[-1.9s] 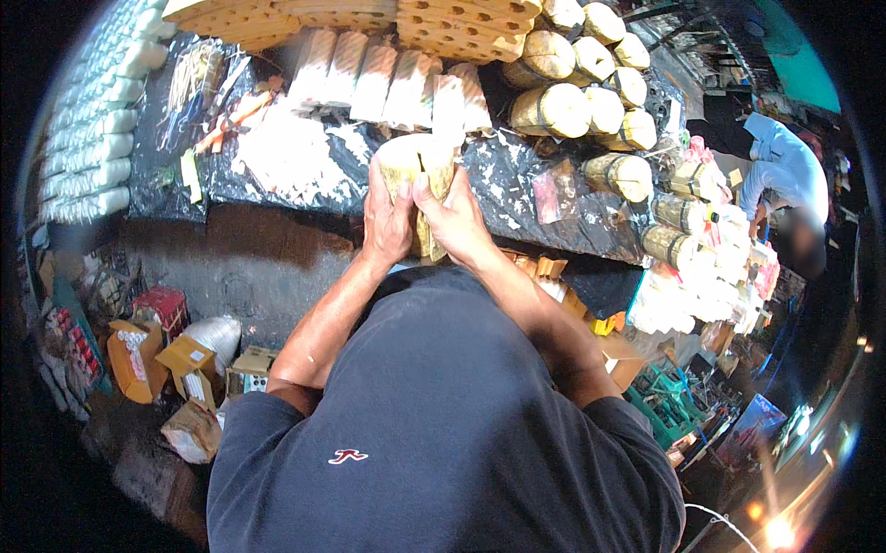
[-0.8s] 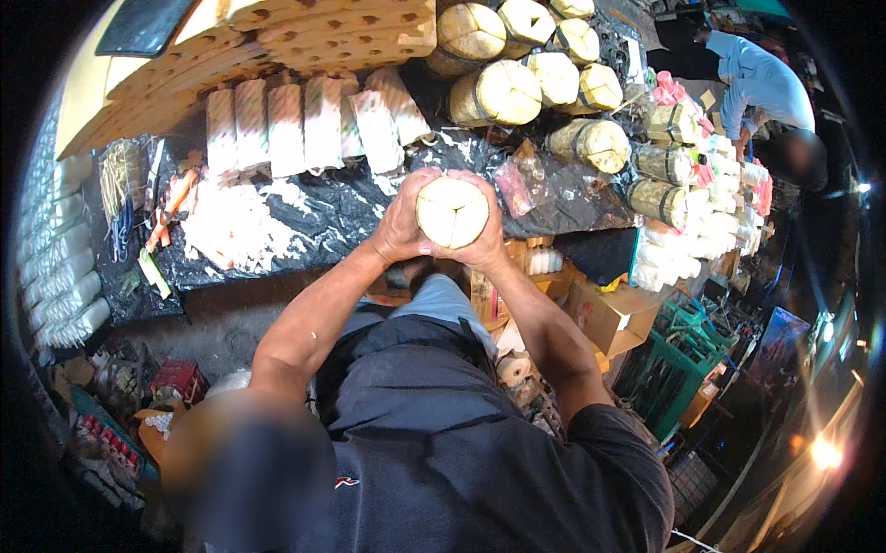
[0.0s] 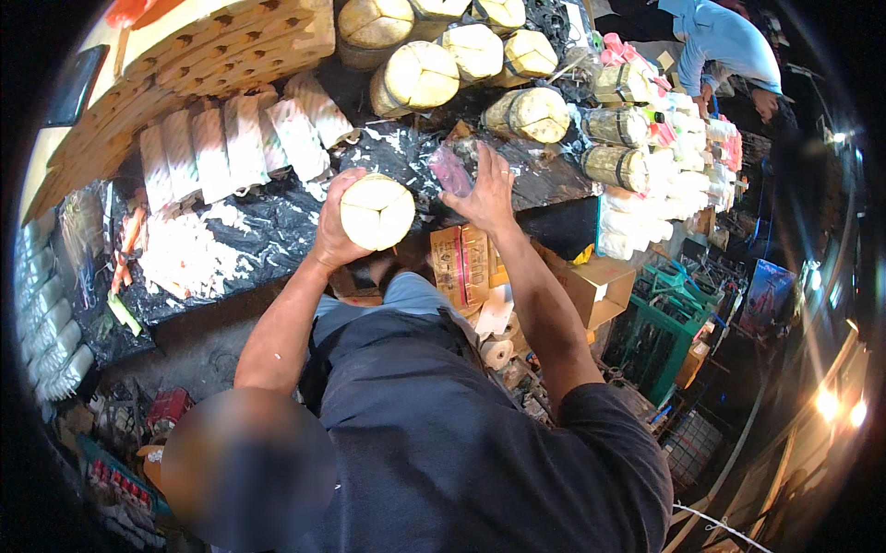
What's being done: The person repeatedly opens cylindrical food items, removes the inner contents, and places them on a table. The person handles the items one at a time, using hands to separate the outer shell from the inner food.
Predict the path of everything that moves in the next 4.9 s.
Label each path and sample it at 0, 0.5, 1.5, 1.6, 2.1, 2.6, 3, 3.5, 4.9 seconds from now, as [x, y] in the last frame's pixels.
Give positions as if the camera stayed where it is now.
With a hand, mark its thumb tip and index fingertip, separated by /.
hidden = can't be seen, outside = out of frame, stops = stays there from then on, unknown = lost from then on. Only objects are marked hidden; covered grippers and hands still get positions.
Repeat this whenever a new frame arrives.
wide yellow cylindrical mold: [377, 213] [372, 212] [383, 213] [382, 211] [372, 212] [410, 213] [394, 204] [391, 207] [390, 195]
black rubber band: hidden hidden [463, 202] [451, 216] [365, 221] [374, 203] [375, 210] hidden hidden
left hand: [390, 228]/[353, 176] [386, 231]/[346, 175] [395, 233]/[361, 174] [394, 232]/[360, 173] [393, 223]/[369, 170] [402, 230]/[379, 172] [404, 236]/[382, 174] [355, 177]/[400, 177] [358, 198]/[353, 173]
right hand: [449, 195]/[483, 142] [476, 184]/[481, 159] [449, 204]/[473, 170] [423, 236]/[460, 198] [364, 230]/[364, 185] [369, 198]/[388, 170] [429, 178]/[434, 169] [383, 224]/[415, 164] [417, 198]/[431, 164]

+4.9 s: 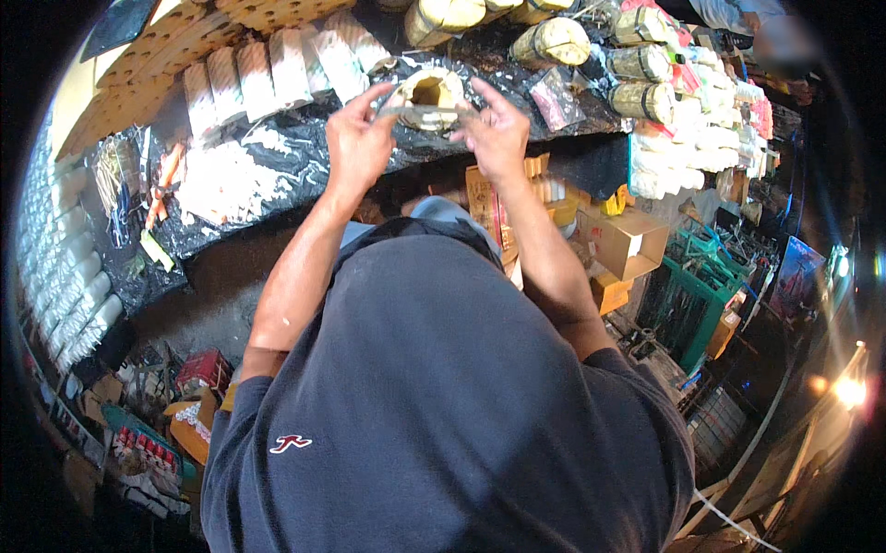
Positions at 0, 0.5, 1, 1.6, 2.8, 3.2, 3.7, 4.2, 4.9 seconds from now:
wide yellow cylindrical mold: [431, 98] [431, 98] [431, 98] [441, 105] [506, 40] stops
yellow mold shell: [642, 101] [642, 101] [642, 101] [642, 101] [623, 135] [418, 125] [420, 125] [429, 123] [419, 132]
black rubber band: [422, 111] [394, 99] [444, 89] [437, 126] hidden hidden hidden hidden hidden
black rubber band: hidden hidden hidden hidden [611, 136] [543, 121] [451, 110] [465, 111] hidden
left hand: [397, 109]/[392, 90] [396, 76]/[405, 83] [380, 91]/[383, 97] [434, 138]/[424, 79] [471, 151]/[482, 98] [421, 153]/[396, 92] [424, 153]/[400, 92] [426, 154]/[409, 91] [417, 159]/[404, 97]
right hand: [453, 111]/[465, 85] [449, 73]/[449, 81] [448, 90]/[444, 100] [438, 109]/[427, 123] [604, 151]/[646, 129] [422, 139]/[429, 95] [436, 102]/[433, 103] [451, 106]/[443, 105] [436, 131]/[441, 116]

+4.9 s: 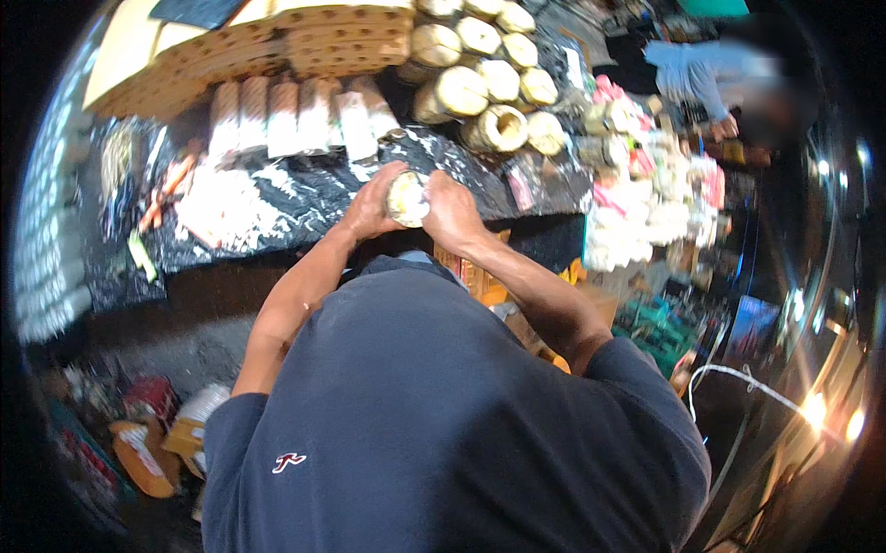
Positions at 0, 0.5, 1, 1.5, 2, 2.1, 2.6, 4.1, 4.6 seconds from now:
yellow mold shell: [410, 199] [413, 195] [412, 189] [418, 190] [427, 206] [429, 200] [436, 175] [411, 196] [408, 185]
black rubber band: hidden [439, 191] [469, 161] [435, 195] hidden hidden hidden hidden hidden
left hand: [403, 223]/[402, 166] [403, 222]/[405, 164] [409, 215]/[405, 158] [407, 202]/[412, 156] [393, 190]/[392, 173] [406, 195]/[401, 173] [437, 198]/[419, 147] [419, 224]/[396, 159] [416, 206]/[385, 158]
right hand: [428, 200]/[434, 188] [436, 196]/[435, 189] [456, 166]/[463, 171] [441, 201]/[445, 182] [423, 207]/[429, 182] [421, 197]/[427, 176] [444, 158]/[445, 163] [411, 221]/[418, 174] [492, 195]/[516, 169]

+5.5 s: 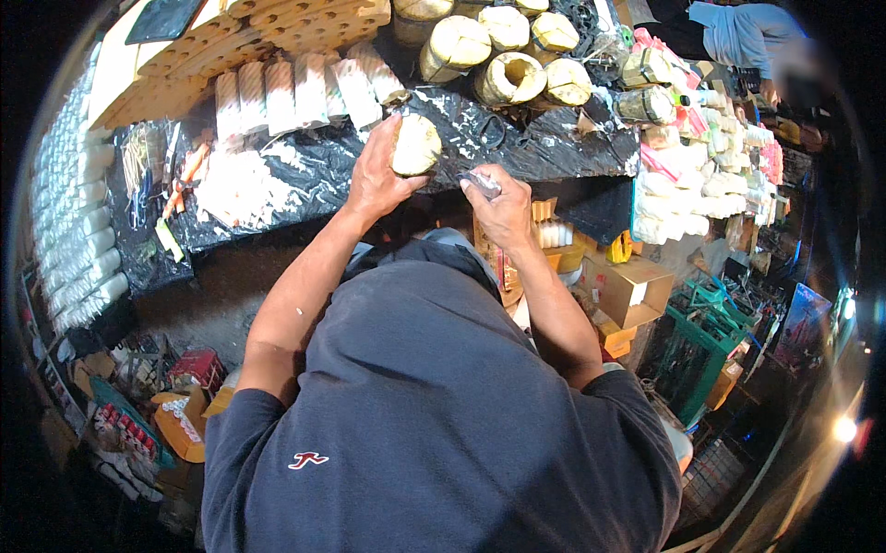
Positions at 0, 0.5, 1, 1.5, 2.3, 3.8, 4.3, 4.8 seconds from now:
yellow mold shell: [414, 144] [414, 145] [415, 145] [419, 157] [416, 156] [414, 159] stops
metal scraper with pinkish grip: [471, 177] [470, 176] [473, 179] [491, 157] [481, 170] [550, 163] [559, 152] [559, 152]
left hand: [422, 175]/[398, 115] [420, 174]/[398, 112] [427, 169]/[393, 113] [410, 191]/[412, 118] [429, 182]/[393, 122] [400, 186]/[419, 122] [416, 192]/[398, 125] [416, 190]/[397, 130]
right hand: [465, 182]/[473, 172] [468, 184]/[475, 175] [476, 186]/[485, 177] [492, 165]/[492, 154] [479, 176]/[480, 165] [545, 154]/[562, 148] [418, 199]/[431, 130] [427, 186]/[429, 131]

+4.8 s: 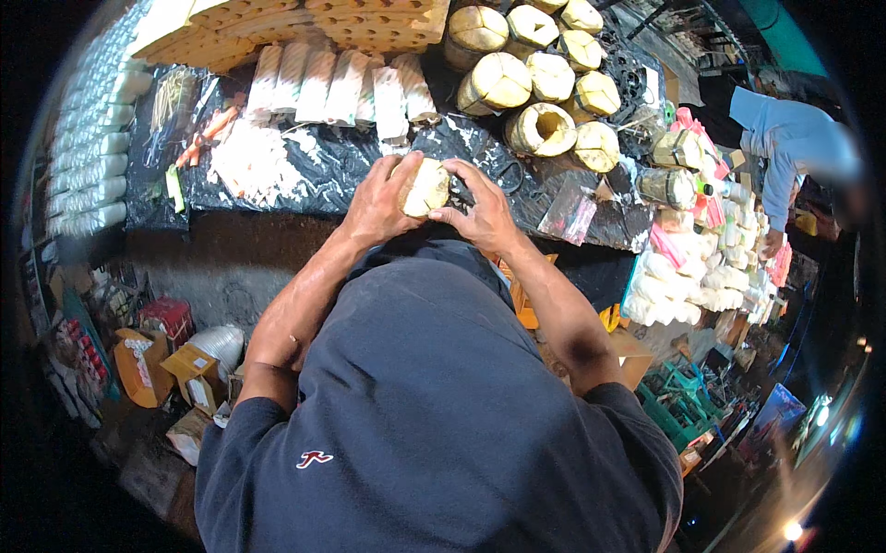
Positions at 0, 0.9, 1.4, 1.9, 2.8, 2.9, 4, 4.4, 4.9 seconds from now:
yellow mold shell: [424, 187] [383, 171] [242, 236] [315, 198] [401, 212] [399, 209] [316, 210] [261, 202] [258, 197]
yellow ridged mold segment: hidden [467, 188] [361, 159] [342, 157] stops
yellow ridged mold segment: hidden hidden hidden hidden [475, 200] [475, 198] [466, 178] stops
white ridged candle: hidden [401, 167] hidden hidden [419, 212] [416, 209] [392, 168] [287, 68] [284, 73]
left hand: [420, 215]/[418, 152] [398, 190]/[365, 136] [204, 256]/[221, 222] [300, 176]/[305, 159] [414, 179]/[424, 177] [411, 177]/[422, 175] [290, 170]/[314, 169] [235, 168]/[268, 159] [230, 160]/[279, 150]
right hand: [431, 214]/[449, 161] [481, 191]/[506, 165] [379, 161]/[397, 143] [314, 194]/[320, 182] [462, 205]/[462, 194] [464, 202]/[466, 194] [380, 167]/[376, 154] [259, 84]/[310, 67] [286, 180]/[295, 168]

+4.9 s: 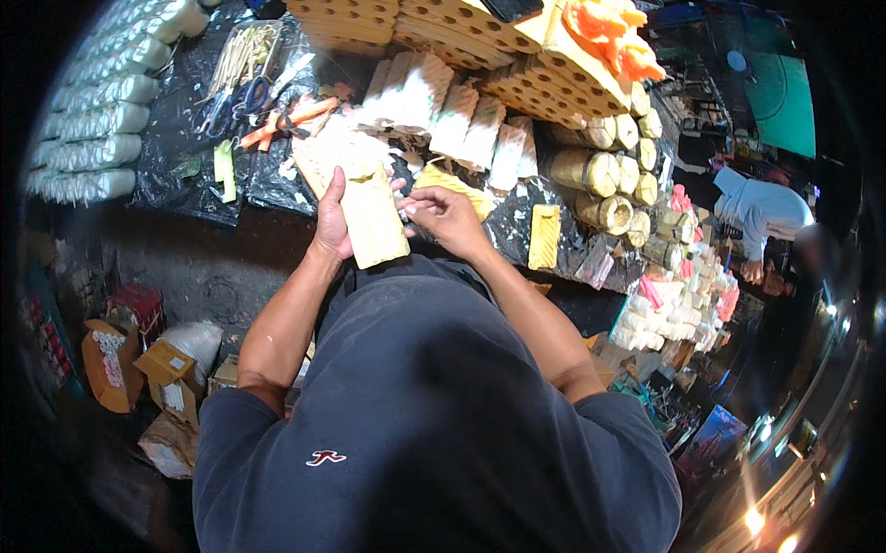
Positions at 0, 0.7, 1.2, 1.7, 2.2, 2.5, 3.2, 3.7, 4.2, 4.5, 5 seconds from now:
yellow mold shell: [372, 217] [375, 231] [357, 219] [333, 173] [324, 215] [369, 233] [432, 210] stops
yellow ridged mold segment: [451, 185] [451, 185] [451, 185] [451, 185] [440, 191] [442, 200] [485, 218] [487, 225] [497, 227] stops
left hand: [335, 164]/[393, 170] [388, 223]/[388, 181] [325, 171]/[367, 172] [306, 147]/[322, 129] [301, 195]/[332, 183] [364, 215]/[375, 191] [420, 194]/[407, 187] [479, 216]/[477, 202] [490, 225]/[484, 196] [497, 237]/[488, 199] [494, 226]/[487, 201]
right hand: [408, 207]/[410, 194] [392, 162]/[391, 169] [387, 165]/[384, 157] [369, 193]/[361, 181] [450, 211]/[465, 178] [452, 214]/[461, 195] [486, 216]/[474, 211] [493, 222]/[483, 216] [504, 229]/[496, 224] [508, 225]/[500, 223] [498, 222]/[493, 220]

